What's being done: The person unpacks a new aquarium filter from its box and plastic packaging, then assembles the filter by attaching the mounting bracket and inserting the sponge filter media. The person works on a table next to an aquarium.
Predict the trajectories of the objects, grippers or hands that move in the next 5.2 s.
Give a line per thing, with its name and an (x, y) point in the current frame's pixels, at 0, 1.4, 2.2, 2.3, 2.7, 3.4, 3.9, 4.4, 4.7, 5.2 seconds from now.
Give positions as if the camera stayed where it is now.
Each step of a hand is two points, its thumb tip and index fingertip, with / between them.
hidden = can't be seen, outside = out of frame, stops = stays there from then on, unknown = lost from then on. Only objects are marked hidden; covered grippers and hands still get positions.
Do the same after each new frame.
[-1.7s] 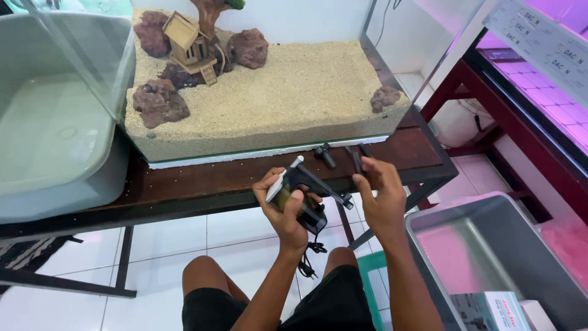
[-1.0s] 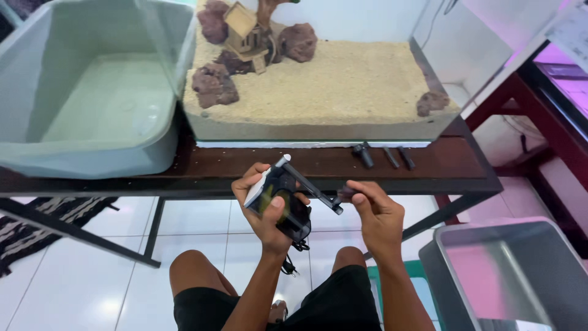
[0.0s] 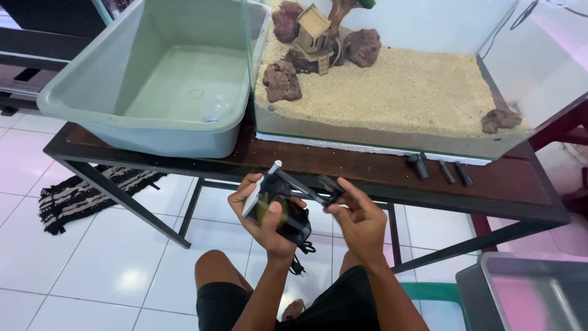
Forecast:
hang-on aquarium filter body with cord: (278, 209) (310, 198) (367, 198) (374, 199) (390, 199) (367, 193) (289, 196) (221, 217) (203, 224) (179, 237)
branched plastic pipe connector: (332, 189) (361, 188) (422, 201) (430, 202) (446, 201) (424, 189) (345, 177) (276, 184) (261, 193) (235, 193)
short dark plastic tube: (463, 174) (463, 174) (463, 174) (463, 174) (461, 172) (441, 200) (360, 200) (299, 203) (286, 209) (267, 208)
white filter lid: (253, 198) (288, 181) (348, 180) (356, 180) (372, 178) (348, 174) (262, 184) (188, 208) (168, 215) (140, 230)
yellow filter sponge: (266, 210) (303, 195) (358, 194) (365, 194) (380, 193) (360, 190) (290, 198) (220, 219) (202, 226) (178, 236)
left hand: (273, 202)/(255, 189) (307, 186)/(291, 174) (367, 186)/(351, 173) (376, 185)/(358, 173) (393, 185)/(372, 172) (368, 179)/(350, 168) (281, 184)/(263, 174) (208, 206)/(188, 196) (190, 214)/(171, 202) (162, 230)/(139, 219)
right hand: (330, 205)/(341, 180) (352, 204)/(371, 179) (433, 223)/(431, 194) (450, 223)/(442, 193) (462, 184)/(468, 175) (464, 208)/(447, 193) (375, 201)/(359, 196) (311, 198)/(296, 193) (287, 209)/(272, 204) (244, 212)/(249, 205)

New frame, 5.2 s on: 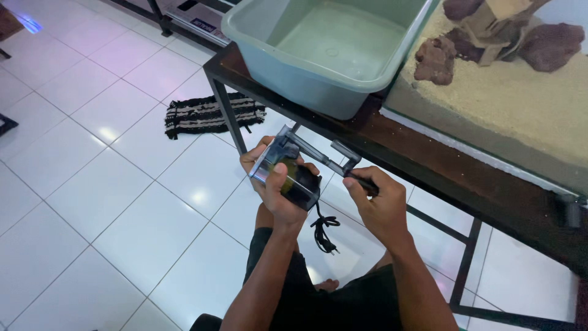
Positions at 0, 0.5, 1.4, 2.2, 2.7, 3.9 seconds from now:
hang-on aquarium filter body with cord: (288, 177) (237, 182) (178, 207) (159, 214) (178, 210) (368, 178)
branched plastic pipe connector: (349, 158) (301, 161) (245, 175) (224, 178) (248, 176) (438, 180)
short dark plastic tube: (367, 185) (323, 182) (269, 189) (252, 200) (279, 198) (446, 213)
white filter lid: (262, 158) (206, 169) (142, 198) (120, 205) (143, 200) (347, 158)
yellow filter sponge: (288, 176) (236, 181) (177, 206) (157, 212) (175, 218) (369, 178)
left hand: (279, 165)/(263, 149) (228, 180)/(207, 159) (165, 206)/(142, 188) (141, 209)/(123, 192) (161, 212)/(142, 190) (362, 167)/(348, 146)
right hand: (344, 179)/(349, 175) (308, 178)/(305, 182) (258, 194)/(262, 187) (228, 202)/(237, 196) (250, 196)/(257, 200) (425, 196)/(425, 201)

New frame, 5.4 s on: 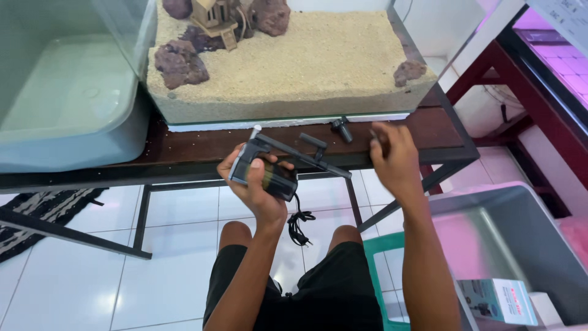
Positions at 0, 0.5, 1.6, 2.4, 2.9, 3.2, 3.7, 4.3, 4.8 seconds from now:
hang-on aquarium filter body with cord: (263, 172) (220, 186) (71, 268) (52, 287) (83, 260) (123, 236) (205, 190) (261, 177) (268, 177)
branched plastic pipe connector: (317, 149) (278, 153) (141, 203) (126, 219) (152, 204) (189, 189) (262, 163) (315, 167) (322, 171)
short dark plastic tube: (337, 171) (306, 175) (172, 218) (156, 235) (177, 220) (210, 208) (278, 184) (327, 191) (331, 195)
short gray intake strainer tube: (376, 136) (333, 184) (186, 228) (183, 235) (198, 223) (231, 212) (296, 197) (347, 211) (351, 215)
white filter lid: (237, 162) (187, 180) (13, 279) outside (27, 265) (77, 237) (173, 182) (239, 161) (248, 160)
yellow filter sponge: (265, 176) (222, 189) (72, 265) (49, 285) (84, 259) (126, 237) (207, 195) (262, 181) (267, 181)
left hand: (256, 161)/(237, 154) (204, 176)/(186, 167) (40, 270)/(18, 252) (19, 292)/outside (55, 257)/(29, 251) (103, 231)/(78, 225) (189, 176)/(171, 170) (255, 161)/(239, 154) (266, 162)/(249, 152)
right hand: (374, 144)/(375, 125) (330, 183)/(320, 171) (202, 213)/(183, 204) (192, 230)/(194, 226) (207, 220)/(209, 213) (235, 210)/(241, 208) (289, 190)/(290, 184) (346, 142)/(352, 124) (352, 145)/(356, 125)

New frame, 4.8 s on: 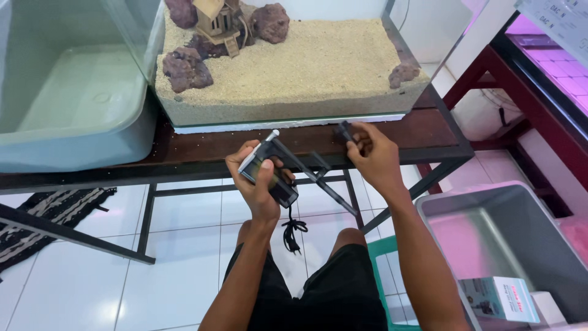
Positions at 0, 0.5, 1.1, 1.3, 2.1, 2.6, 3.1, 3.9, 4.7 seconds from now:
hang-on aquarium filter body with cord: (269, 175) (266, 187) (258, 194) (256, 196) (260, 208) (263, 209) stops
branched plastic pipe connector: (321, 168) (318, 191) (303, 204) (299, 203) hidden hidden hidden hidden hidden
short dark plastic tube: (330, 191) (318, 215) (295, 222) (291, 221) hidden hidden hidden hidden hidden
short gray intake strainer tube: (348, 208) (328, 233) (300, 240) (295, 237) hidden hidden hidden hidden hidden
dark round skimmer head: (346, 133) (322, 160) (307, 171) (308, 176) (295, 197) (292, 196) (294, 197) (301, 201) (298, 201)
white filter lid: (250, 158) (251, 170) (249, 179) (248, 181) (254, 207) stops
yellow filter sponge: (268, 178) (258, 185) (253, 199) (253, 201) hidden hidden hidden hidden hidden
left hand: (267, 160)/(251, 151) (273, 178)/(256, 163) (274, 195)/(253, 172) (274, 198)/(254, 173) (282, 227)/(261, 198) stops
right hand: (350, 145)/(353, 126) (325, 172)/(319, 161) (309, 187)/(302, 175) (312, 192)/(305, 181) (296, 223)/(300, 184) (311, 218)/(306, 184) (322, 214)/(324, 209) (309, 224)/(316, 189) (300, 227)/(307, 186)

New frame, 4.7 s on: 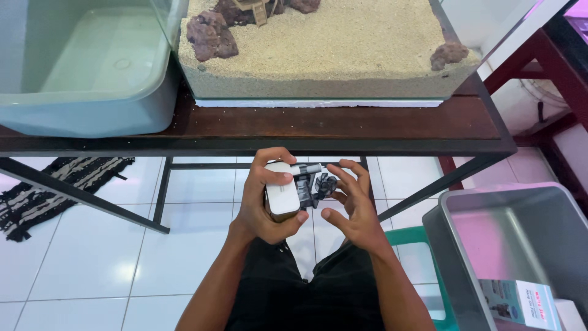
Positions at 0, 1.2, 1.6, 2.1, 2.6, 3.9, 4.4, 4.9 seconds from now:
hang-on aquarium filter body with cord: (288, 192) (308, 203) (309, 207) (309, 209) (313, 213) (309, 222) (319, 226) (322, 225)
dark round skimmer head: (326, 185) hidden (340, 204) hidden hidden hidden hidden hidden
white filter lid: (282, 189) (308, 194) (351, 177) (357, 210) (335, 219) (408, 232) (363, 236) (364, 237)
yellow filter sponge: hidden (303, 219) (304, 208) (307, 210) (307, 217) (356, 218) (327, 225) (322, 225)
left hand: (308, 214)/(290, 181) (317, 229)/(303, 161) (323, 234)/(308, 162) (325, 234)/(317, 170) (335, 233)/(334, 173) (323, 248)/(308, 187) (326, 248)/(327, 187) (329, 247)/(333, 187)
right hand: (321, 211)/(331, 169) (316, 194)/(308, 194) (355, 168)/(342, 169) (327, 210)/(323, 203) (355, 207)/(335, 215) (370, 225)/(372, 212) (350, 206)/(345, 220) (375, 229)/(338, 216)

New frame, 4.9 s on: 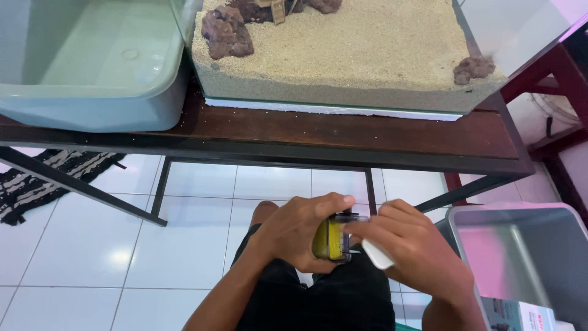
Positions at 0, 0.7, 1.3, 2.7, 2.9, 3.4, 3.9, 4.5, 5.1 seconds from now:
hang-on aquarium filter body with cord: (333, 238) (332, 235) (327, 228) (311, 210) (290, 205) (265, 212) (244, 181) (235, 136) (181, 12)
branched plastic pipe connector: hidden hidden hidden hidden (326, 226) (301, 221) (288, 196) (275, 149) hidden
short gray intake strainer tube: hidden hidden hidden (319, 249) (313, 249) (290, 240) (285, 219) (270, 173) (215, 90)
dark round skimmer head: hidden hidden hidden (340, 221) (335, 211) (312, 208) (301, 180) (290, 132) (265, 13)
white filter lid: (377, 254) (363, 247) (356, 224) (306, 206) (282, 200) (258, 211) (233, 179) (226, 133) (165, 7)
left hand: (337, 261)/(348, 200) (338, 255)/(345, 195) (339, 258)/(336, 179) (321, 235)/(316, 197) (301, 228)/(294, 193) (279, 241)/(268, 201) (245, 214)/(237, 165) (234, 138)/(210, 92) unknown
right hand: (387, 246)/(351, 231) (350, 250)/(335, 227) (376, 233)/(366, 232) (360, 214)/(337, 204) (364, 218)/(373, 176) (337, 233)/(342, 233) (293, 218)/(293, 183) (282, 180)/(279, 158) (255, 125)/(259, 123)

